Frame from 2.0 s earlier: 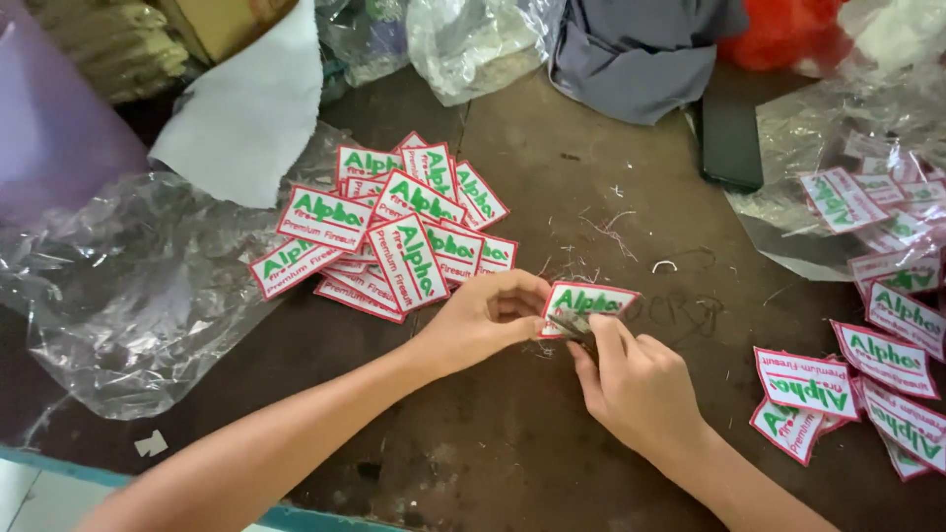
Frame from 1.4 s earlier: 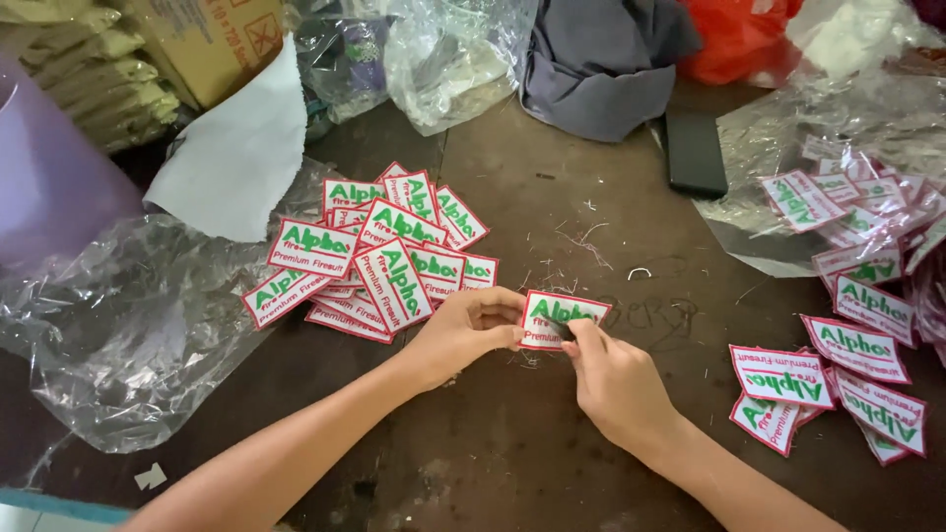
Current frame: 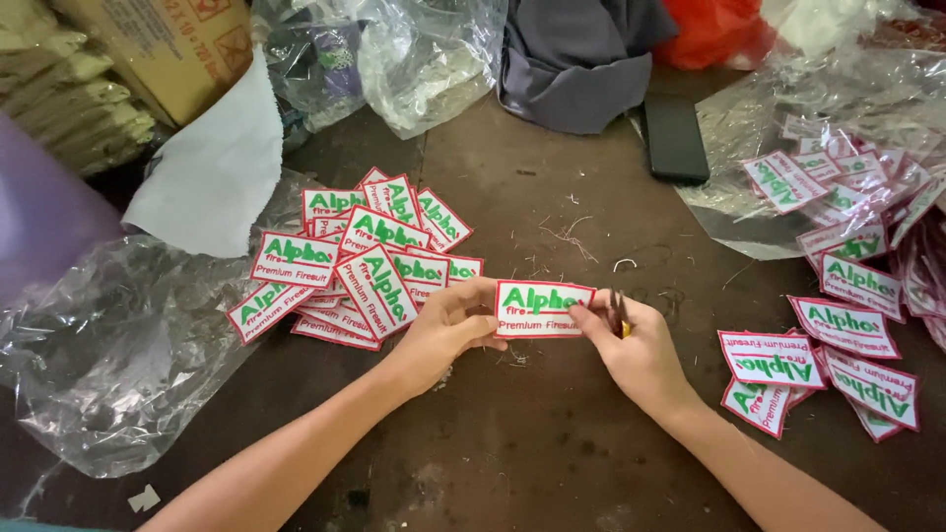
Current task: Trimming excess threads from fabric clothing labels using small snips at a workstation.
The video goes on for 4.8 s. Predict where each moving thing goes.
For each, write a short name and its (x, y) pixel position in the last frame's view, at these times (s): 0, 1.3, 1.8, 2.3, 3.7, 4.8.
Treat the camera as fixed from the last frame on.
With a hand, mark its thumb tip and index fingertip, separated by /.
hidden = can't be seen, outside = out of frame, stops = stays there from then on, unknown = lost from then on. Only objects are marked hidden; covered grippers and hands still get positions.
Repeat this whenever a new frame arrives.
small metal thread snips: (619, 315) (540, 326) (540, 318) (539, 326) (557, 324) (592, 336)
red-edged Alpha fabric label: (544, 310) (503, 286) (511, 295) (505, 290) (509, 298) (517, 310)
left hand: (501, 320)/(518, 289) (496, 310)/(494, 307) (514, 318)/(510, 309) (509, 312)/(507, 306) (505, 317)/(505, 315) (537, 358)/(540, 342)
right hand: (577, 312)/(575, 317) (542, 349)/(556, 343) (538, 344)/(558, 326) (542, 352)/(559, 337) (558, 341)/(569, 335) (563, 324)/(551, 345)

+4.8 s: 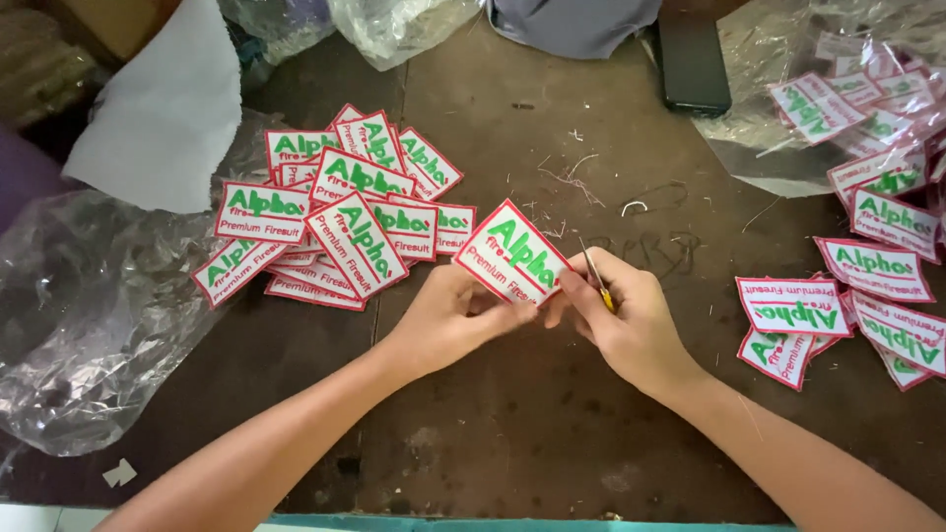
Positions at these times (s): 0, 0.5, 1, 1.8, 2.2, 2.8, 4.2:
small metal thread snips: (599, 284) (544, 275) (541, 277) (554, 268) (565, 266) (543, 281) (561, 266)
red-edged Alpha fabric label: (513, 257) (479, 235) (484, 241) (484, 228) (501, 243) (485, 225) (491, 232)
left hand: (536, 310)/(540, 292) (501, 266)/(495, 265) (507, 272)/(500, 267) (491, 265)/(494, 279) (509, 276)/(511, 289) (493, 263)/(503, 267) (502, 268)/(506, 281)
right hand: (566, 271)/(552, 296) (546, 293)/(562, 273) (549, 295)/(562, 282) (550, 286)/(569, 265) (565, 284)/(578, 266) (549, 301)/(561, 279) (556, 285)/(583, 267)

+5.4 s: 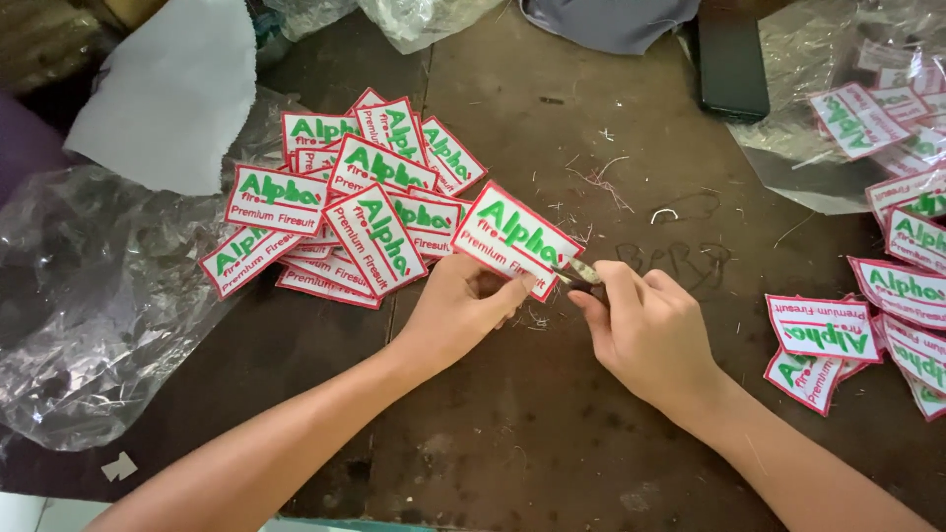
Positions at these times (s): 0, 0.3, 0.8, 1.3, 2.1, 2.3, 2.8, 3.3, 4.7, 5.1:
red-edged Alpha fabric label: (517, 241) (512, 253) (505, 247) (503, 244) (503, 255) (502, 251) (501, 244) (505, 249) (498, 258) (496, 259)
left hand: (531, 278)/(533, 286) (538, 288)/(532, 274) (530, 287)/(524, 268) (527, 286)/(522, 274) (537, 291)/(527, 259) (532, 287)/(525, 268) (520, 287)/(514, 282) (525, 289)/(519, 285) (522, 291)/(515, 278) (516, 295)/(511, 274)

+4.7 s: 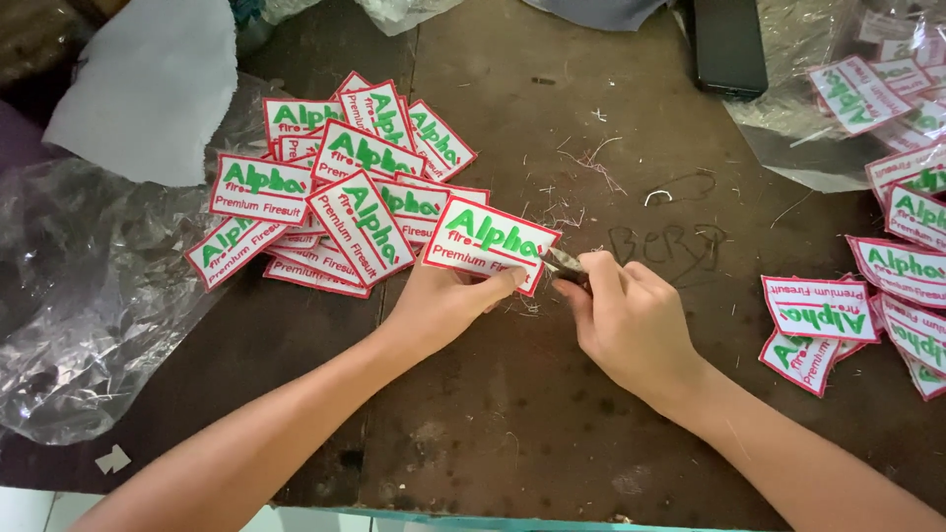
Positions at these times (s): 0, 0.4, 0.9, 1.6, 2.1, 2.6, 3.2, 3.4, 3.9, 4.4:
small metal thread snips: (563, 265) (561, 270) (566, 269) (567, 263) (563, 266) (610, 294) (651, 254) (691, 238) (563, 273) (562, 272)
red-edged Alpha fabric label: (491, 245) (490, 247) (493, 241) (490, 238) (497, 250) (522, 273) (555, 262) (552, 247) (551, 238) (551, 236)
left hand: (516, 278)/(509, 266) (510, 283)/(505, 262) (516, 279)/(508, 264) (517, 272)/(507, 269) (535, 278)/(519, 258) (555, 311)/(542, 293) (526, 284)/(535, 273) (526, 271)/(532, 259) (525, 271)/(532, 246) (528, 271)/(531, 250)
right hand: (558, 282)/(585, 277) (562, 281)/(583, 266) (573, 285)/(583, 268) (570, 282)/(586, 269) (565, 285)/(578, 269) (556, 293)/(572, 279) (618, 238)/(613, 251) (659, 221)/(687, 194) (548, 295)/(575, 275) (555, 294)/(575, 275)

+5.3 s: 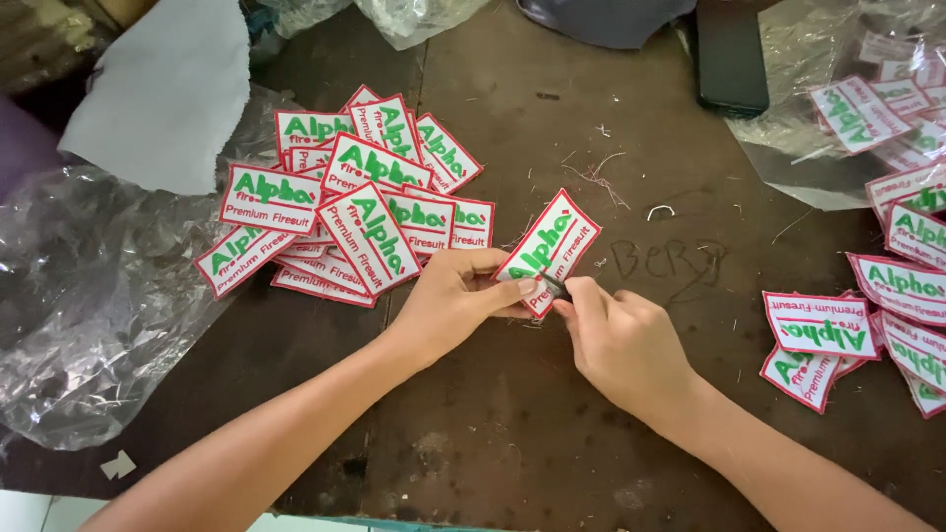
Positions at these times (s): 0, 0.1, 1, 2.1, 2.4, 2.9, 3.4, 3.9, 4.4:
small metal thread snips: (557, 288) (556, 289) (555, 287) (625, 264) (687, 232) (705, 228) (843, 269) (901, 190) (727, 234)
red-edged Alpha fabric label: (547, 253) (549, 252) (548, 250) (541, 252) (543, 250) (408, 207) (370, 193) (360, 214) (360, 214)
red-edged Alpha fabric label: (820, 324) (820, 324) (820, 324) (820, 324) (820, 324) (826, 326) (832, 329) (813, 164) (564, 229)
left hand: (535, 285)/(541, 269) (537, 285)/(543, 269) (534, 284)/(539, 267) (511, 272)/(521, 241) (505, 271)/(513, 237) (385, 190)/(401, 161) (430, 197)/(441, 168) (553, 262)/(553, 231) (535, 226)/(544, 232)
right hand: (563, 303)/(573, 296) (563, 307)/(572, 297) (560, 302)/(575, 296) (585, 260)/(590, 270) (660, 219)/(640, 234) (694, 229)/(694, 228) (794, 299)/(819, 299) (836, 169)/(873, 162) (697, 202)/(666, 222)

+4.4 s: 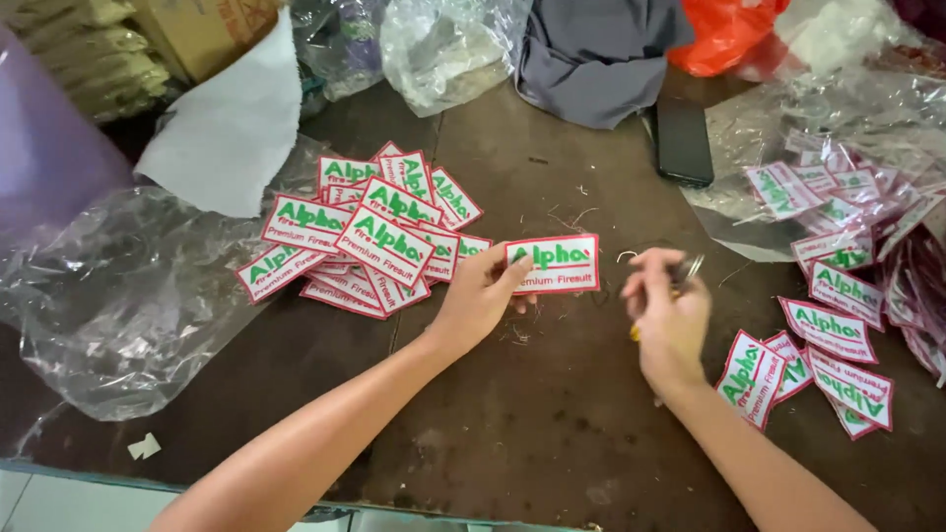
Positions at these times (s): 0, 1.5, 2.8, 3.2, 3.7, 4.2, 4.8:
small metal thread snips: (680, 278) (667, 292) (564, 301) (567, 299) (565, 299) (570, 297) (560, 308)
red-edged Alpha fabric label: (551, 265) (599, 289) (568, 295) (571, 288) (579, 279) (574, 278) (571, 289)
left hand: (527, 264)/(534, 271) (550, 290)/(554, 280) (543, 281)/(549, 268) (541, 280)/(548, 270) (538, 275)/(545, 266) (536, 272)/(542, 265) (538, 279)/(548, 271)
right hand: (657, 252)/(633, 267) (639, 264)/(629, 266) (568, 315)/(579, 298) (572, 310)/(579, 299) (566, 313)/(584, 296) (574, 317)/(582, 301) (571, 323)/(576, 316)

